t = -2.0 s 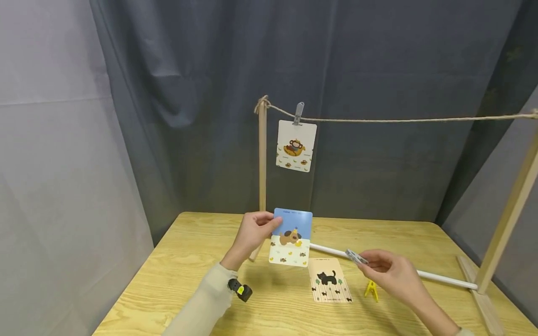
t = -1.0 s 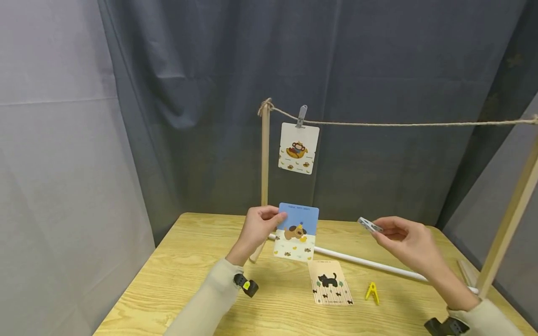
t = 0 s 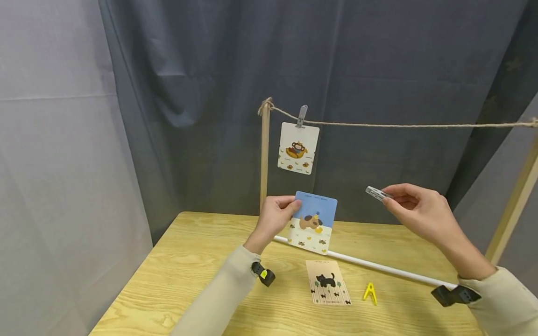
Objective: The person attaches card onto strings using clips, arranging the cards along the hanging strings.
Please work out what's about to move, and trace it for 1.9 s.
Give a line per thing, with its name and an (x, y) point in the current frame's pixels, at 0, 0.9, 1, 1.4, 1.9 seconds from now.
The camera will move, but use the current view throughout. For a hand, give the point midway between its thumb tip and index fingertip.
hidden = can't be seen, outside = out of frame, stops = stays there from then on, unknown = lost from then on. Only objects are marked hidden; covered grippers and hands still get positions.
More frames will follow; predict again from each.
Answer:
blue dog card: (313, 222) (326, 211) (328, 209) (332, 202) (337, 193)
clear plastic clip: (378, 194) (381, 174) (380, 173) (383, 162) (380, 151)
left hand: (310, 200) (322, 188) (323, 186) (327, 180) (332, 171)
right hand: (386, 199) (390, 178) (390, 177) (392, 167) (389, 154)

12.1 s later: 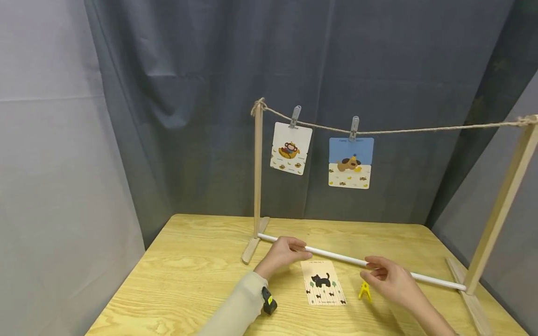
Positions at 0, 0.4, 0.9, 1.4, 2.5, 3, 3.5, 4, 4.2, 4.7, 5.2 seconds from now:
left hand: (315, 248) (315, 255) (315, 260) (317, 262) (316, 267) stops
right hand: (366, 263) (367, 270) (369, 277) (371, 281) (368, 284) (366, 286) stops

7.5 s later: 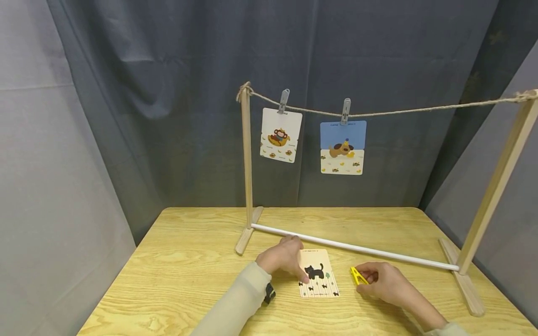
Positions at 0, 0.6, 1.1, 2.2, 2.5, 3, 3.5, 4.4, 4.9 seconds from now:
beige black-cat card: (317, 273) (318, 272) (317, 270) (318, 267) (319, 265) (318, 262) (317, 260) (318, 257) (321, 255)
yellow clip: (358, 276) (358, 275) (358, 273) (358, 268) (358, 266) (359, 263) (359, 259) (362, 254) (365, 249)
left hand: (313, 262) (313, 256) (312, 251) (313, 248) (314, 246) (314, 241) (314, 240) (316, 239) (319, 235)
right hand: (361, 277) (362, 275) (364, 273) (365, 269) (365, 267) (365, 262) (366, 259) (367, 254) (372, 250)

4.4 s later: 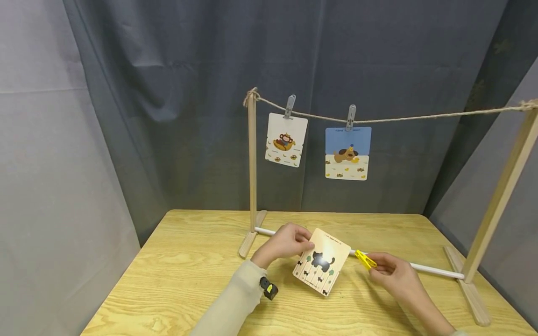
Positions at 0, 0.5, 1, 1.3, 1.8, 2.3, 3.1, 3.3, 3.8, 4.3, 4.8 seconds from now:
beige black-cat card: (322, 261) (324, 259) (326, 255) (327, 252) (331, 247) (338, 240) (353, 222) (359, 219) (375, 207) (389, 195) (403, 182)
yellow clip: (366, 259) (369, 254) (375, 249) (380, 244) (390, 234) (407, 221) (439, 190) (447, 182) (458, 161) (460, 135) (458, 110)
left hand: (320, 243) (323, 239) (324, 234) (325, 231) (326, 229) (331, 225) (346, 208) (351, 205) (364, 194) (377, 181) (390, 167)
right hand: (371, 260) (376, 255) (382, 248) (388, 245) (398, 236) (415, 224) (448, 199) (456, 190) (469, 165) (474, 131) (473, 104)

